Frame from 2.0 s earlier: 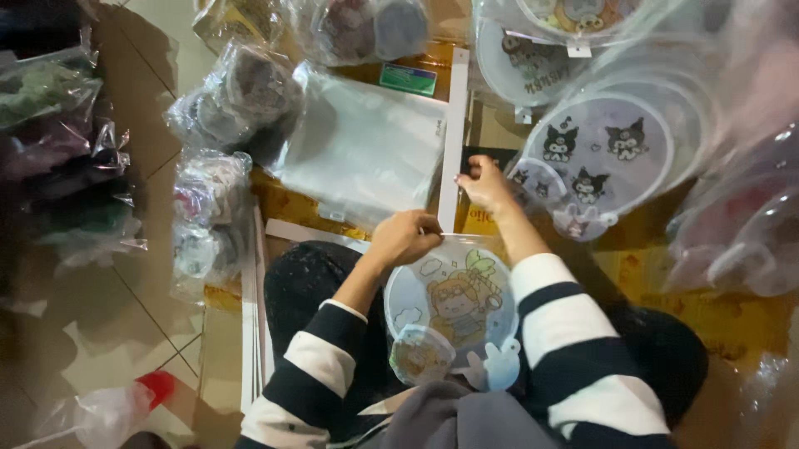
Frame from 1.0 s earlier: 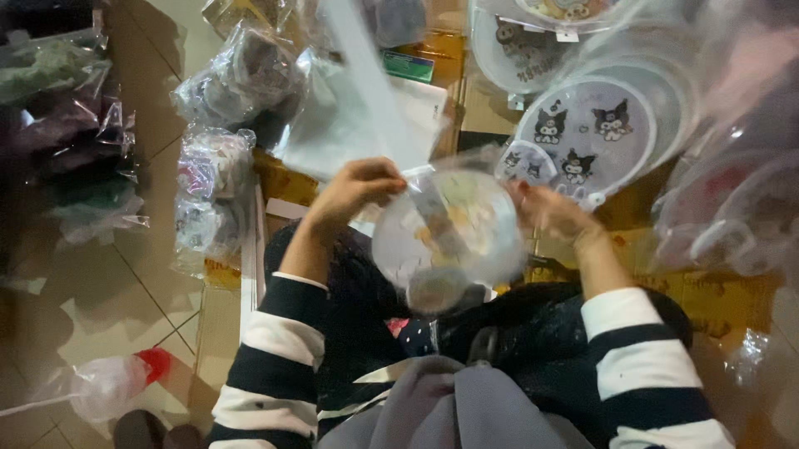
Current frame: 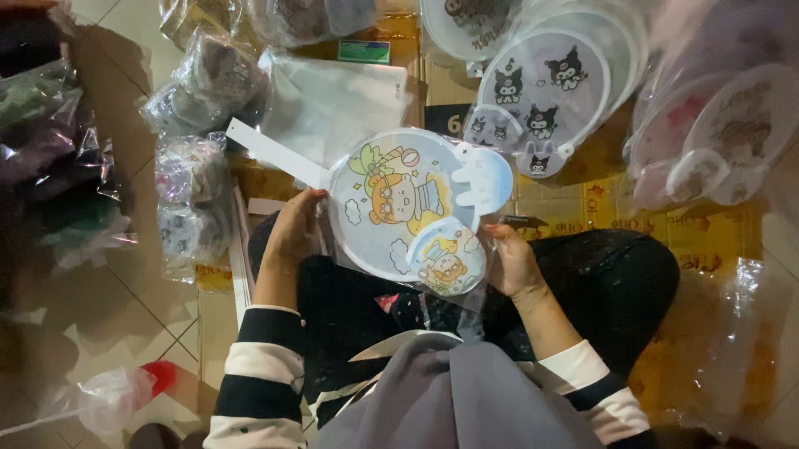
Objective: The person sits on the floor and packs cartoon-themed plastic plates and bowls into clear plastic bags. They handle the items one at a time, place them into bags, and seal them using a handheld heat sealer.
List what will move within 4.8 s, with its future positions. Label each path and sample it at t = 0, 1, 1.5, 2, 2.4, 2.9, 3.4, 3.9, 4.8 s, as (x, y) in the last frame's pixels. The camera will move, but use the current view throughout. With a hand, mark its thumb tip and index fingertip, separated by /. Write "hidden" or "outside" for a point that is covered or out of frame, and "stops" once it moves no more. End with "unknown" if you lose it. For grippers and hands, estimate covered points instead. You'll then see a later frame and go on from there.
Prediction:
bagged round plate set with cartoon girl: (409, 206) (405, 220) (405, 218) (398, 212) (397, 210) (391, 211) (408, 213) (431, 230) (427, 213)
white cardboard hanger strip: (280, 155) (281, 172) (277, 168) (265, 164) (268, 161) (266, 150) (292, 106) (438, 94) (466, 77)
left hand: (321, 201)/(324, 203) (326, 207)/(322, 197) (329, 208)/(329, 209) (323, 202)/(323, 196) (326, 192)/(324, 198) (322, 191)/(320, 190) (351, 188)/(351, 161) (429, 189)/(427, 173) (429, 167)/(432, 155)
right hand: (489, 227)/(459, 216) (463, 243)/(463, 234) (464, 241)/(469, 221) (473, 254)/(473, 232) (468, 258)/(474, 229) (462, 262)/(470, 239) (520, 217)/(538, 191) (453, 190)/(444, 185) (517, 140)/(510, 153)

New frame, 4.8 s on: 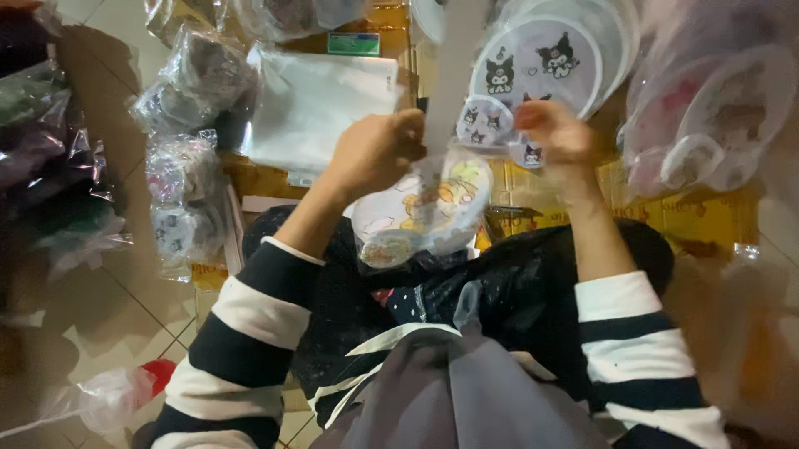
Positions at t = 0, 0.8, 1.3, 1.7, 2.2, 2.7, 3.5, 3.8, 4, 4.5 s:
bagged round plate set with cartoon girl: (421, 207) (437, 173) (460, 183) (450, 216) (445, 189) (441, 169) (427, 168) (421, 166) stops
white cardboard hanger strip: (454, 69) (462, 32) (537, 86) (541, 78) (524, 94) (445, 25) (397, 65) stops
metal stapler with red tip: (512, 213) (661, 121) (531, 150) (509, 144) (501, 148) (574, 152) (530, 210) stops
bagged purple plate set with Kuromi print: (537, 77) (537, 77) (537, 77) (537, 77) (537, 77) (537, 77) (526, 70) (525, 67) (526, 67) (517, 72)
left hand: (421, 161)/(424, 149) (422, 134)/(410, 124) (448, 159)/(449, 152) (455, 176)/(462, 154) (472, 187)/(464, 160) (447, 125)/(437, 122) (402, 121)/(386, 87) (384, 232)/(375, 201) (390, 251)/(384, 225) (391, 244)/(388, 222)
right hand: (509, 131)/(502, 144) (626, 148)/(629, 111) (509, 189)/(527, 132) (496, 173)/(521, 144) (493, 167)/(520, 146) (574, 165)/(592, 148) (547, 148)/(579, 146) (562, 139)/(573, 146) (583, 129)/(583, 130) (600, 116)/(592, 118)

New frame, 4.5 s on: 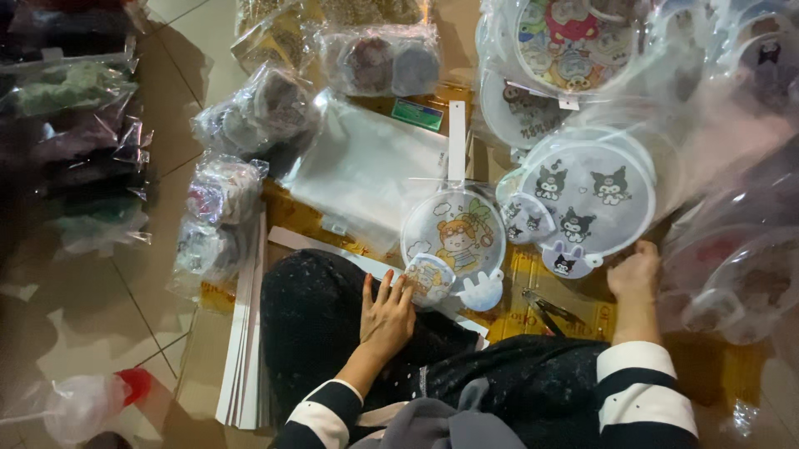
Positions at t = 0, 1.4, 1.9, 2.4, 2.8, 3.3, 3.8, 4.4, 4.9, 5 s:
bagged blue plate set with cartoon bear: hidden outside (739, 221) (612, 224) (615, 209) (619, 206) (621, 211) (661, 228) (502, 308) (475, 312)
bagged purple plate set with Kuromi print: (582, 197) (609, 199) stops
left hand: (410, 312)/(413, 289) (414, 312)/(415, 296) (413, 310)/(415, 298) (412, 311)/(414, 298) (413, 311)/(415, 297) (413, 311)/(416, 299) (416, 311)/(416, 296) (417, 312)/(417, 299) (441, 280)/(439, 239) (444, 279)/(448, 244)
right hand: (637, 240)/(628, 238) outside outside (632, 250)/(667, 246) (635, 233)/(668, 243) (641, 226)/(671, 229) (664, 244)/(694, 247) (737, 271)/(757, 271) (588, 295)/(604, 286) (558, 303)/(571, 293)

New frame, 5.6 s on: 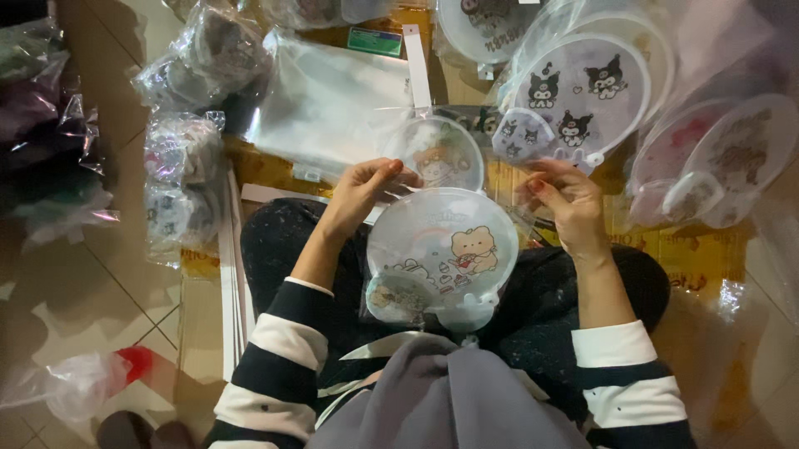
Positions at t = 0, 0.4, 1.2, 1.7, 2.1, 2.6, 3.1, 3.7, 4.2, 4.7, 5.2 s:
white cardboard hanger strip: (416, 67) (416, 67) (416, 67) (416, 67) (416, 67) (416, 67) (417, 63) (434, 42) (427, 36) (146, 3) (232, 102)
metal stapler with red tip: (534, 227) (534, 227) (534, 227) (534, 227) (534, 227) (534, 227) (534, 227) (534, 227) (524, 222) (525, 206) (513, 196)
bagged blue plate set with cartoon bear: (443, 253) (445, 255) (440, 255) (443, 255) (443, 248) (439, 181) (433, 168) (436, 158) (439, 156) (334, 267) (311, 249)
left hand: (401, 167)/(416, 174) (388, 171)/(407, 178) (391, 184)/(407, 184) (402, 184)/(411, 168) (410, 182)/(419, 174) (432, 128)/(427, 130) (416, 116)/(409, 110) (435, 105)/(428, 105) (430, 113)/(423, 110) (238, 153)/(252, 131) (278, 179)/(272, 172)
right hand: (527, 189)/(528, 175) (545, 201)/(525, 197) (520, 210)/(517, 208) (507, 204)/(510, 192) (487, 193)/(488, 189) (467, 128)/(463, 125) (440, 110)/(439, 110) (453, 100)/(455, 101) (516, 202)/(526, 189) (522, 219)/(532, 202) (505, 207)/(509, 190)

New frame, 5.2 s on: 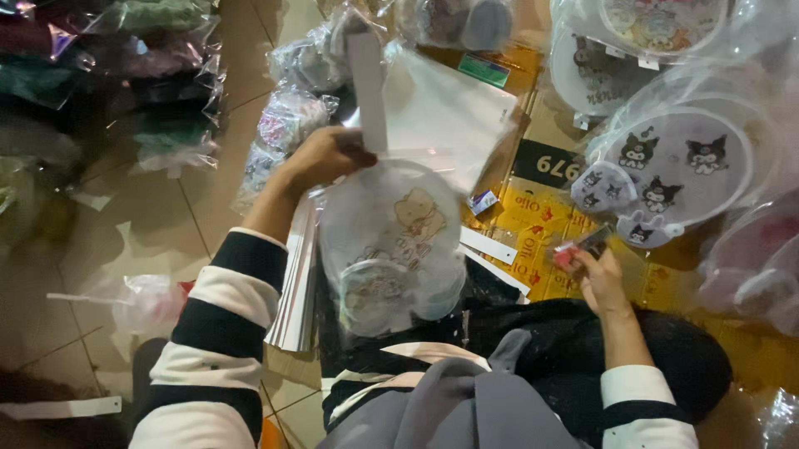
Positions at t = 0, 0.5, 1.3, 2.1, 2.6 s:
white cardboard hanger strip: (368, 94) (578, 102) (626, 135) (637, 157) (637, 166)
metal stapler with red tip: (582, 246) (684, 193) (655, 196) (630, 198) (627, 204)
bagged blue plate set with cartoon bear: (392, 239) (499, 233) (525, 244) (526, 254) (532, 253)
left hand: (385, 169)/(380, 162) (528, 176)/(525, 165) (558, 193)/(570, 177) (557, 203)/(572, 187) (563, 233)/(569, 207)
right hand: (573, 254)/(580, 239) (627, 213)/(671, 180) (597, 227)/(638, 189) (578, 216)/(597, 204) (588, 218)/(614, 209)

